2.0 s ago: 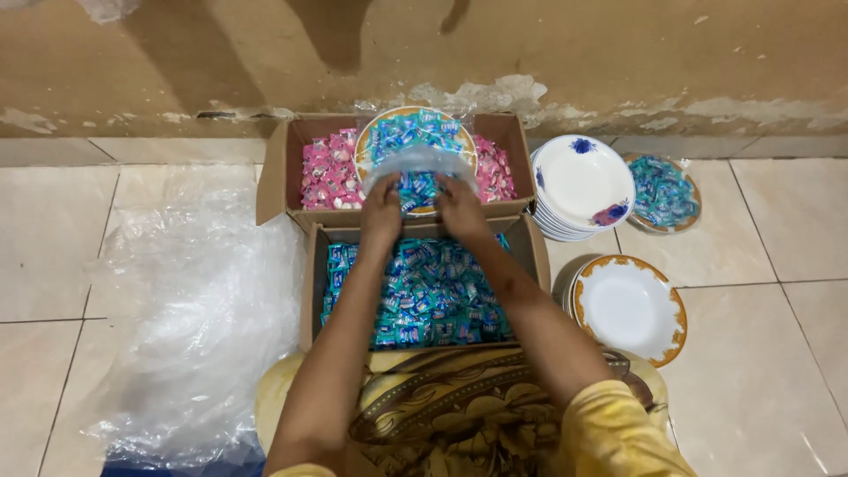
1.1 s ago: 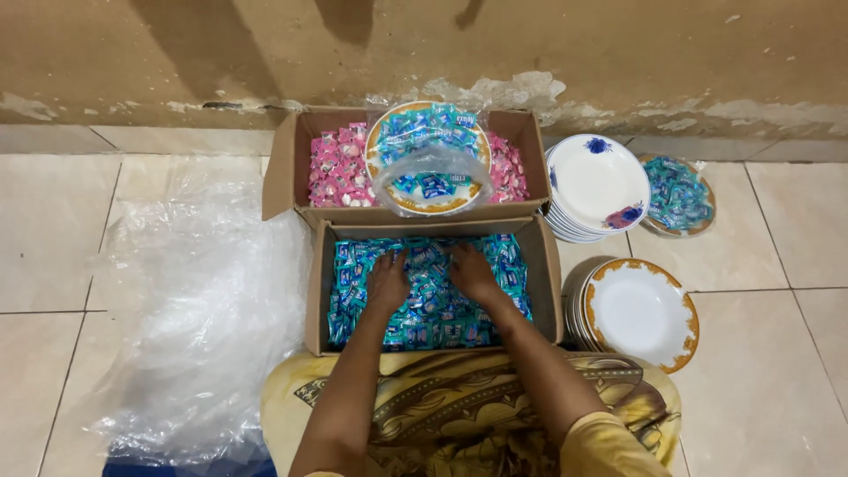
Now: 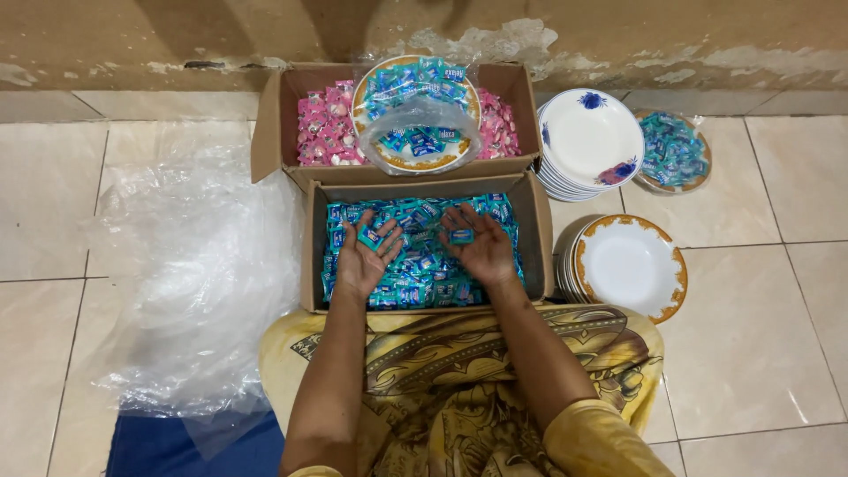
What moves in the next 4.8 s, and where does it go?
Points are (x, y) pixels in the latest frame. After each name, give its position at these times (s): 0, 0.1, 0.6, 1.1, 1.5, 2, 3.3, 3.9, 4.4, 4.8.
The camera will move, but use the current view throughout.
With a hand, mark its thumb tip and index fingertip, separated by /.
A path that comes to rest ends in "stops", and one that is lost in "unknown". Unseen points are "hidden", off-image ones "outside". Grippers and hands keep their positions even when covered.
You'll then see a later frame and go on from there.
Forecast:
handful of blue wrapped candies: (370, 238) (368, 240) (386, 248) (367, 238) (392, 245) (379, 244) hidden hidden hidden hidden
handful of blue wrapped candies: (461, 236) (467, 236) (450, 246) (465, 244) (449, 253) (466, 242) hidden hidden hidden hidden
left hand: (344, 221)/(371, 212) (351, 223)/(369, 213) (402, 243)/(398, 241) (376, 229)/(380, 223) (408, 246)/(397, 245) (392, 237)/(389, 236) (367, 156)/(362, 143) (363, 164)/(353, 143) (412, 256)/(414, 240) (397, 231)/(387, 221)
right hand: (486, 214)/(464, 205) (487, 214)/(469, 205) (428, 251)/(428, 244) (466, 236)/(456, 222) (433, 263)/(436, 257) (447, 240)/(451, 239) (436, 161)/(428, 142) (436, 167)/(414, 159) (437, 254)/(433, 244) (469, 221)/(454, 210)

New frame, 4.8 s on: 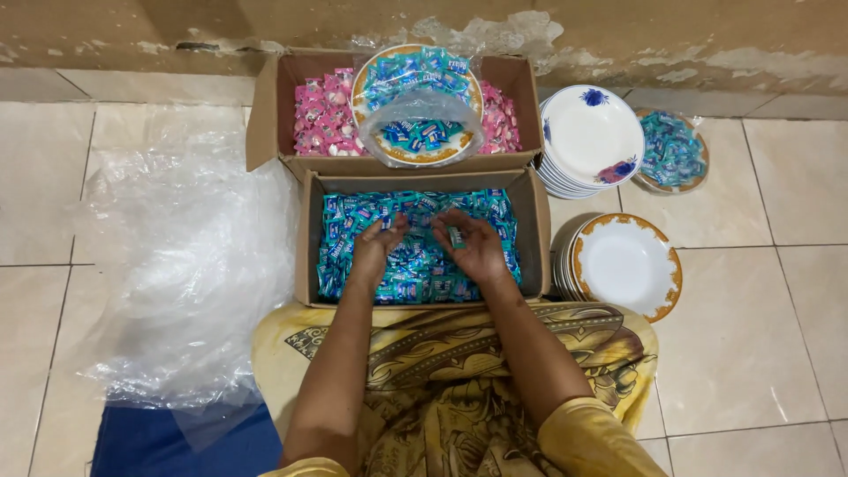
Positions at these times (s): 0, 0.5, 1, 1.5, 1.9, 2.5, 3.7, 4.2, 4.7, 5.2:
handful of blue wrapped candies: hidden (378, 230) (379, 237) (380, 243) (377, 238) (370, 222) (408, 143) hidden hidden hidden
handful of blue wrapped candies: (456, 237) (459, 233) (460, 234) (462, 236) (463, 237) (461, 227) (442, 146) hidden hidden hidden
left hand: (396, 229)/(385, 219) (388, 235)/(388, 221) (399, 250)/(393, 236) (386, 241)/(386, 227) (374, 225)/(382, 213) (388, 219)/(382, 214) (404, 120)/(412, 127) (382, 208)/(387, 203) (392, 224)/(397, 216) (373, 212)/(379, 206)
right hand: (468, 221)/(454, 209) (453, 223)/(453, 216) (436, 249)/(449, 233) (444, 258)/(443, 249) (473, 224)/(458, 209) (444, 221)/(449, 219) (458, 124)/(445, 122) (450, 224)/(447, 212) (446, 229)/(446, 221) (500, 195)/(462, 195)

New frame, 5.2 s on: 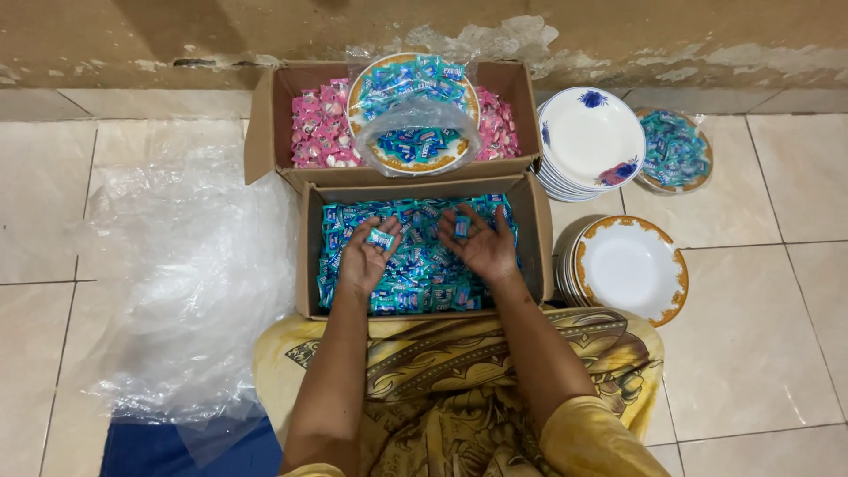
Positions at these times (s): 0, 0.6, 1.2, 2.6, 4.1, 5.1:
handful of blue wrapped candies: (380, 238) (381, 234) (382, 229) (404, 155) hidden hidden
handful of blue wrapped candies: (461, 227) (466, 223) (471, 219) (446, 156) hidden hidden
left hand: (370, 226)/(376, 219) (407, 246)/(391, 223) (366, 214)/(381, 207) (395, 133)/(400, 133) (359, 218)/(380, 212) (365, 221)/(379, 215)
right hand: (501, 205)/(462, 206) (440, 251)/(454, 229) (500, 211)/(470, 196) (459, 140)/(444, 135) (507, 205)/(463, 202) (491, 217)/(463, 206)

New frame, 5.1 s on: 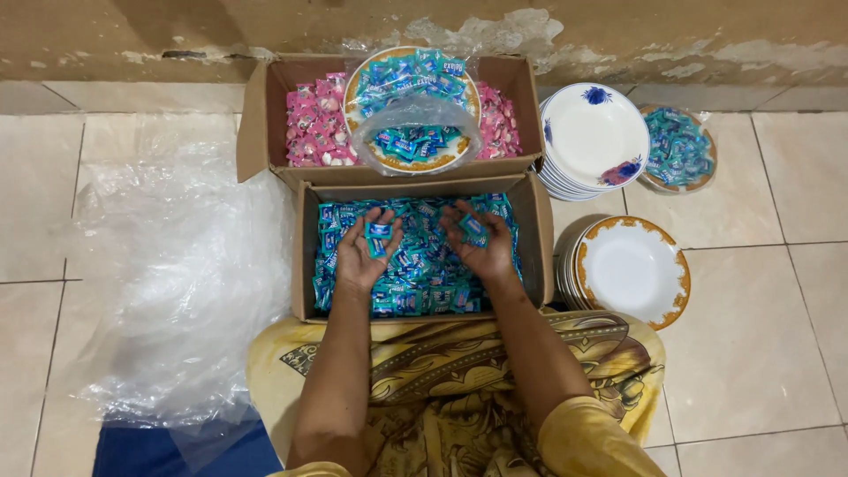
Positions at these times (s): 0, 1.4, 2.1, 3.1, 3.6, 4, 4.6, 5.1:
clear plastic bag: (413, 115) (413, 115) (418, 122) (419, 125) (419, 127) (418, 132) stops
handful of blue wrapped candies: (378, 237) (397, 217) hidden hidden hidden hidden hidden hidden
left hand: (362, 219)/(376, 212) (396, 201)/(404, 196) (375, 151)/(368, 134) (363, 168)/(353, 160) (359, 189)/(356, 177) (355, 198)/(353, 191) (353, 201)/(353, 193) (352, 208)/(354, 214)
right hand: (489, 215)/(461, 203) (475, 200)/(456, 197) (414, 158)/(400, 145) (475, 159)/(479, 144) (488, 170)/(492, 152) (480, 187)/(483, 173) (467, 195)/(465, 184) (482, 197)/(480, 198)

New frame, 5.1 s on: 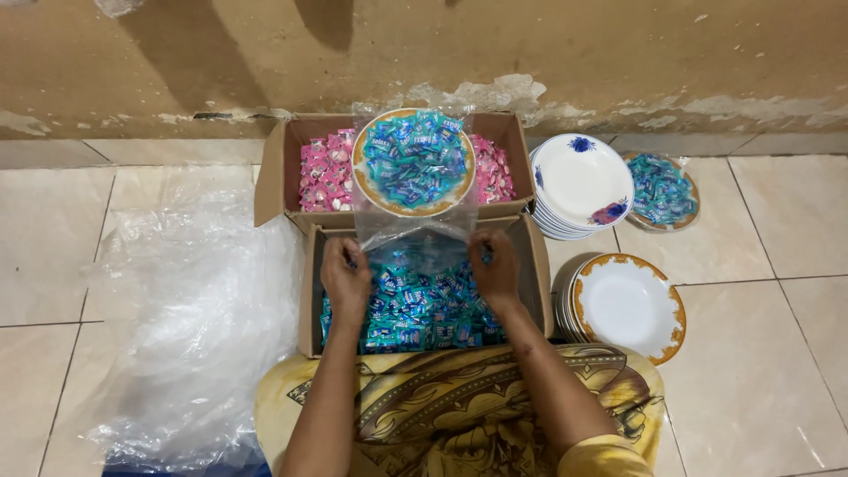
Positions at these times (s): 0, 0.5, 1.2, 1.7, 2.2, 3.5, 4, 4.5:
orange-rimmed plate of blue candies: (413, 163) (413, 163) (413, 163) (414, 164) (406, 156) (455, 227) (479, 250) (484, 270)
clear plastic bag: (415, 183) (415, 190) (415, 201) (417, 199) (410, 191) (453, 218) (475, 236) (480, 255)
left hand: (355, 249)/(356, 254) (347, 272)/(353, 262) (357, 300)/(363, 298) (355, 170)/(350, 163) (355, 162)/(356, 160) (383, 224)/(404, 214) (389, 207)/(433, 205) (405, 236)/(391, 203)
right hand: (474, 237)/(473, 238) (490, 249)/(486, 243) (484, 286)/(476, 284) (479, 179)/(492, 164) (474, 170)/(492, 152) (522, 252)/(515, 228) (541, 262)/(525, 234) (551, 277)/(530, 249)

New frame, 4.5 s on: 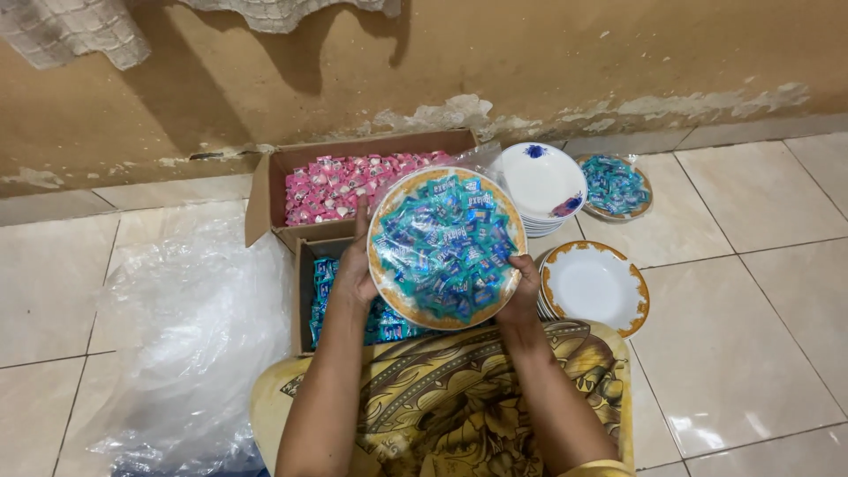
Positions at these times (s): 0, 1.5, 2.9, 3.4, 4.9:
orange-rimmed plate of blue candies: (447, 248) (455, 271) (537, 240) (641, 203) (619, 180)
clear plastic bag: (447, 241) (454, 271) (535, 241) (641, 202) (619, 180)
left hand: (379, 230)/(366, 206) (381, 258)/(406, 247) (472, 200)/(506, 199) (428, 228)/(421, 206) (423, 238)/(412, 203)
right hand: (510, 253)/(491, 233) (523, 244)/(491, 233) (589, 262)/(571, 252) (680, 227)/(669, 213) (644, 208)/(671, 212)

